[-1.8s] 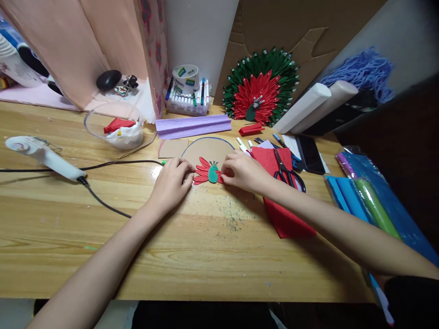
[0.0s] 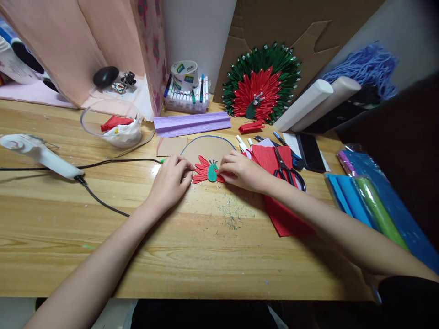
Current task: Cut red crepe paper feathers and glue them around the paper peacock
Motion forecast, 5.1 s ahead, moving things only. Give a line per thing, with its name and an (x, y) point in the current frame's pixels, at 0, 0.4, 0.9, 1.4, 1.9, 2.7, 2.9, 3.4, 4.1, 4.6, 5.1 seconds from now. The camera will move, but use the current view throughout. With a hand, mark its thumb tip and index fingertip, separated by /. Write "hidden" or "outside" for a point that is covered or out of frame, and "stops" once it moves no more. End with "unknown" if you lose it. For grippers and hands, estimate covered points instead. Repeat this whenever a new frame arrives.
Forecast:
right hand: (221, 174)/(218, 177) (227, 168)/(223, 172) (224, 172)/(221, 175) (223, 173)/(219, 177) (223, 170)/(222, 177) (221, 169)/(220, 177) (221, 169)/(221, 177) (231, 161)/(226, 166) (229, 173)/(227, 174) (224, 189)/(233, 186) (300, 145)/(294, 146)

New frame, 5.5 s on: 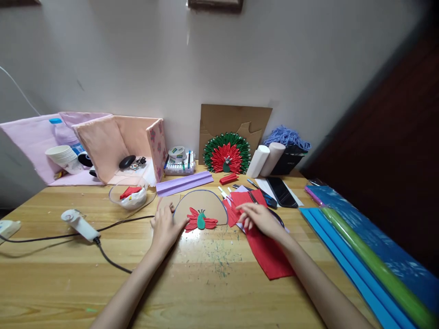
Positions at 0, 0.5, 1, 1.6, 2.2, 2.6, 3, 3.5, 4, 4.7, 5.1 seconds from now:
cardboard semicircle with green and red paper peacock: (200, 209) (199, 206) (209, 211) (210, 235) (210, 238) (211, 236) (211, 235) (211, 232) stops
left hand: (186, 216)/(174, 206) (180, 208)/(176, 214) (198, 224)/(196, 222) (228, 219)/(229, 216) (236, 218)/(231, 217) (232, 219)/(233, 217) (230, 217)/(231, 217) (227, 214)/(226, 216) (226, 214)/(224, 217) (231, 217)/(226, 217) (228, 222)/(226, 218)
right hand: (242, 207)/(238, 211) (221, 226)/(220, 235) (238, 203)/(232, 208) (235, 210)/(236, 217) stops

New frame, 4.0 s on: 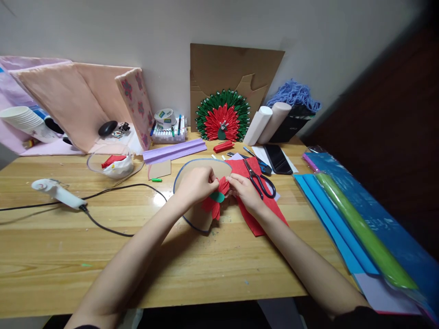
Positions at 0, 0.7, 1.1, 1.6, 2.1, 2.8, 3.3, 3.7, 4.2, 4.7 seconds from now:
left hand: (215, 181)/(214, 184) (221, 184)/(215, 184) (217, 188)/(216, 185) (219, 179)/(215, 184) (217, 187)/(215, 185) (218, 188)/(216, 186) (219, 190)/(215, 186) (219, 187)/(215, 186) (220, 179)/(217, 183) (218, 185)/(216, 184)

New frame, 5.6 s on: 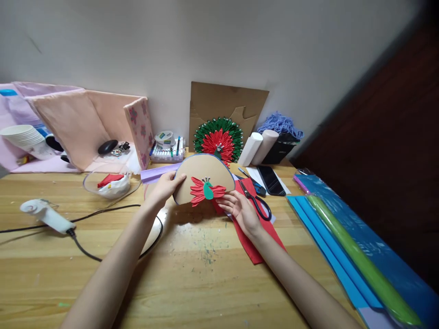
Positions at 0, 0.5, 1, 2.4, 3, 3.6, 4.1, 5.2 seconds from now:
cardboard semicircle with green and red paper peacock: (204, 180) (210, 184) (221, 173) (210, 183) (206, 184) (205, 184) (203, 185) (195, 206)
left hand: (189, 176)/(190, 179) (190, 172)/(190, 180) (147, 167)/(147, 155) (171, 169)/(171, 173) (181, 178)/(176, 189) (164, 170)/(166, 170) (181, 180)/(180, 187) (188, 182)/(190, 185)
right hand: (233, 191)/(229, 194) (237, 188)/(233, 187) (243, 186)/(241, 182) (233, 192)/(231, 188) (229, 195)/(226, 193) (230, 195)/(226, 192) (228, 196)/(225, 193) (220, 200)/(216, 201)

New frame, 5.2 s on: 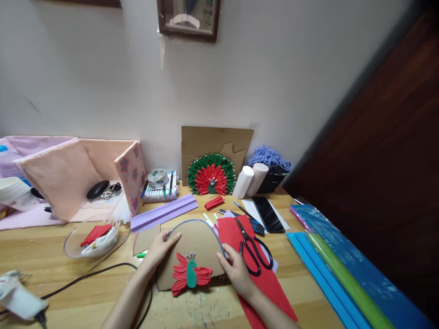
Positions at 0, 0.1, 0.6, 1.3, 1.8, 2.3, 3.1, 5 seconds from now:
left hand: (183, 233)/(185, 233) (182, 233)/(185, 233) (181, 234)/(184, 232) (182, 234)/(184, 233) (182, 234)/(183, 234) (178, 215)/(177, 210) (204, 174)/(203, 174) (208, 181)/(219, 182)
right hand: (217, 256)/(213, 255) (217, 256)/(212, 254) (216, 253)/(213, 258) (216, 253)/(214, 258) (217, 254)/(214, 257) (214, 176)/(212, 175) (210, 181)/(209, 182) (222, 204)/(219, 203)

